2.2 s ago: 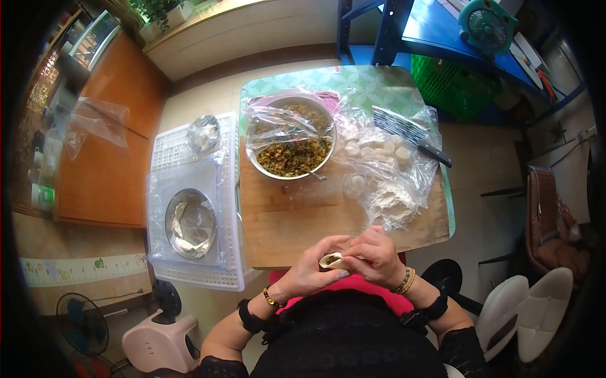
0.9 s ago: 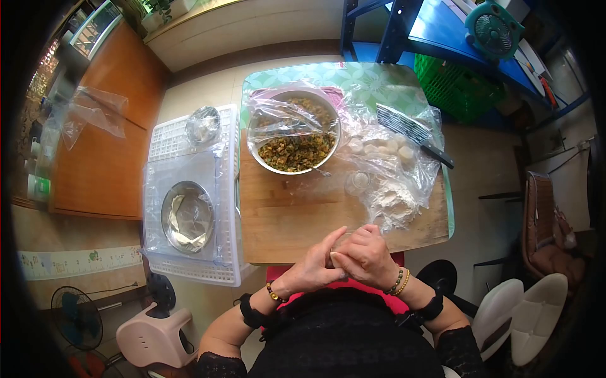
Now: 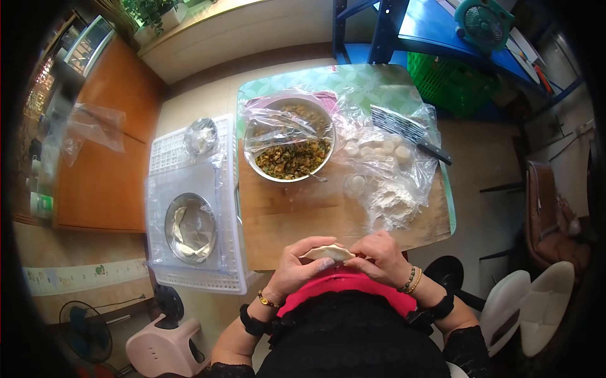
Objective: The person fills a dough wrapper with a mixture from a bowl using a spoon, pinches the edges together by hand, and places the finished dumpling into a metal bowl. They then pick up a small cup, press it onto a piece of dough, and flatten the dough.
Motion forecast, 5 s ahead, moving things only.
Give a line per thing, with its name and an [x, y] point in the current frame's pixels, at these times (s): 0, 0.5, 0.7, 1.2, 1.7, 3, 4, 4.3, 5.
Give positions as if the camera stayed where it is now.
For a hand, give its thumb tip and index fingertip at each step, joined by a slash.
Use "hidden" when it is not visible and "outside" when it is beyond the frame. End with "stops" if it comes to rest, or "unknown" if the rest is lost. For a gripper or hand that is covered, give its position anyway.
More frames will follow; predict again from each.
filled dumpling: [329, 252] [340, 271] [343, 275] [347, 279] [346, 278] [333, 260] [304, 261] [308, 262] [309, 265]
left hand: [330, 262]/[335, 240] [337, 276]/[345, 255] [340, 279]/[346, 256] [350, 282]/[354, 250] [354, 282]/[356, 243] [335, 270]/[340, 250] [329, 274]/[332, 246] [331, 275]/[336, 250] [331, 275]/[335, 250]
right hand: [346, 264]/[352, 255] [357, 264]/[361, 259] [354, 271]/[359, 266] [357, 273]/[362, 269] [353, 271]/[356, 265] [354, 273]/[358, 261] [332, 269]/[333, 260] [334, 268]/[335, 265] [335, 269]/[337, 263]

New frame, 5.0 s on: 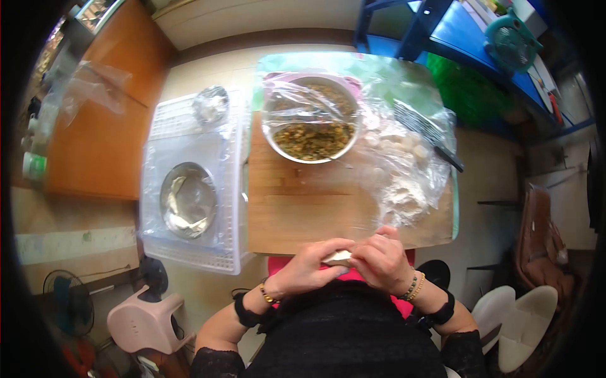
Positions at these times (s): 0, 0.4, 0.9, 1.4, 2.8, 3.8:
filled dumpling: [338, 257] [331, 254] [190, 217] [190, 185] hidden [192, 171]
left hand: [345, 267]/[351, 242] [341, 264]/[346, 249] [192, 219]/[196, 216] [189, 189]/[189, 184] [183, 171]/[182, 172] [269, 218]/[274, 205]
right hand: [351, 261]/[355, 256] [344, 258]/[346, 252] [336, 243]/[336, 239] [334, 230]/[336, 227] [327, 218]/[329, 215] [387, 199]/[386, 196]

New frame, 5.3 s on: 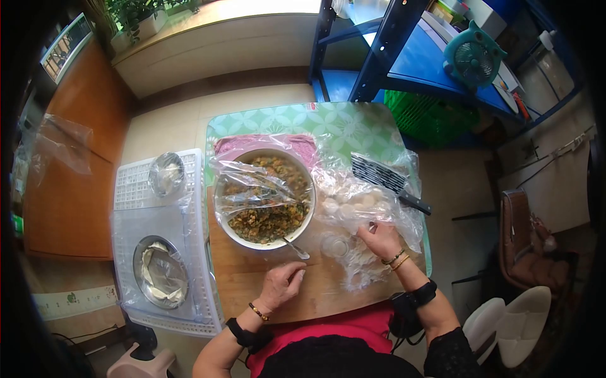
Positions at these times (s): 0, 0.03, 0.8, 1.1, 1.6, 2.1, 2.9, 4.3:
small clear cup: [334, 245] [334, 245] [334, 245] [334, 245] [334, 245] [335, 244] [387, 287] [362, 291]
small round dough piece: [350, 228] [350, 228] [350, 228] [348, 240] [345, 260] [343, 260] [340, 260] [336, 272]
left hand: [302, 273]/[304, 266] [303, 273]/[305, 267] [316, 275]/[317, 269] [314, 273]/[316, 268] [316, 280]/[318, 274] [339, 278]/[337, 267] [335, 248]/[328, 248] [344, 276]/[335, 270]
right hand: [358, 227]/[367, 221] [358, 228]/[366, 223] [360, 235]/[365, 237] [347, 240]/[355, 240] [346, 270]/[349, 256] [334, 254]/[340, 232] [421, 284]/[382, 282] [372, 292]/[357, 285]

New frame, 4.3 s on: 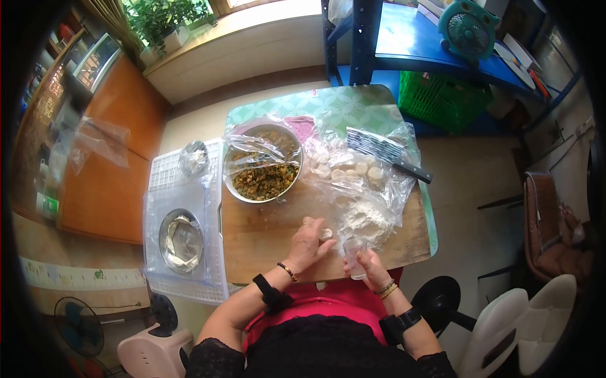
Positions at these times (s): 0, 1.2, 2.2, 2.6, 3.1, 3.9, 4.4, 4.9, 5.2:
left hand: [332, 237]/[323, 230] [328, 244]/[322, 232] [340, 254]/[341, 245] [340, 253]/[336, 244] [326, 251]/[323, 236] [337, 252]/[329, 220] [330, 220]/[320, 199] [336, 220]/[322, 198] [336, 220]/[321, 197]
right hand: [358, 253]/[349, 249] [357, 255]/[348, 250] [374, 255]/[356, 250] [375, 254]/[359, 248] [367, 254]/[355, 250] [365, 256]/[355, 248] [359, 258]/[354, 247] stops

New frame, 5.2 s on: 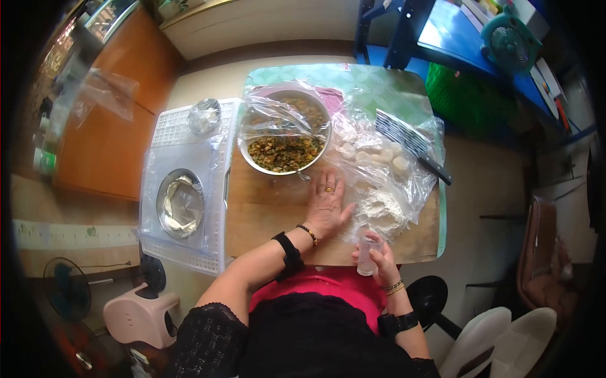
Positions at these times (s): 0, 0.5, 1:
small clear cup: [367, 253] [362, 255] [320, 226]
left hand: [353, 205]/[341, 178] [347, 197]/[338, 173] [286, 223]/[290, 217]
right hand: [370, 250]/[366, 233] [356, 254]/[362, 233] [313, 233]/[320, 204]

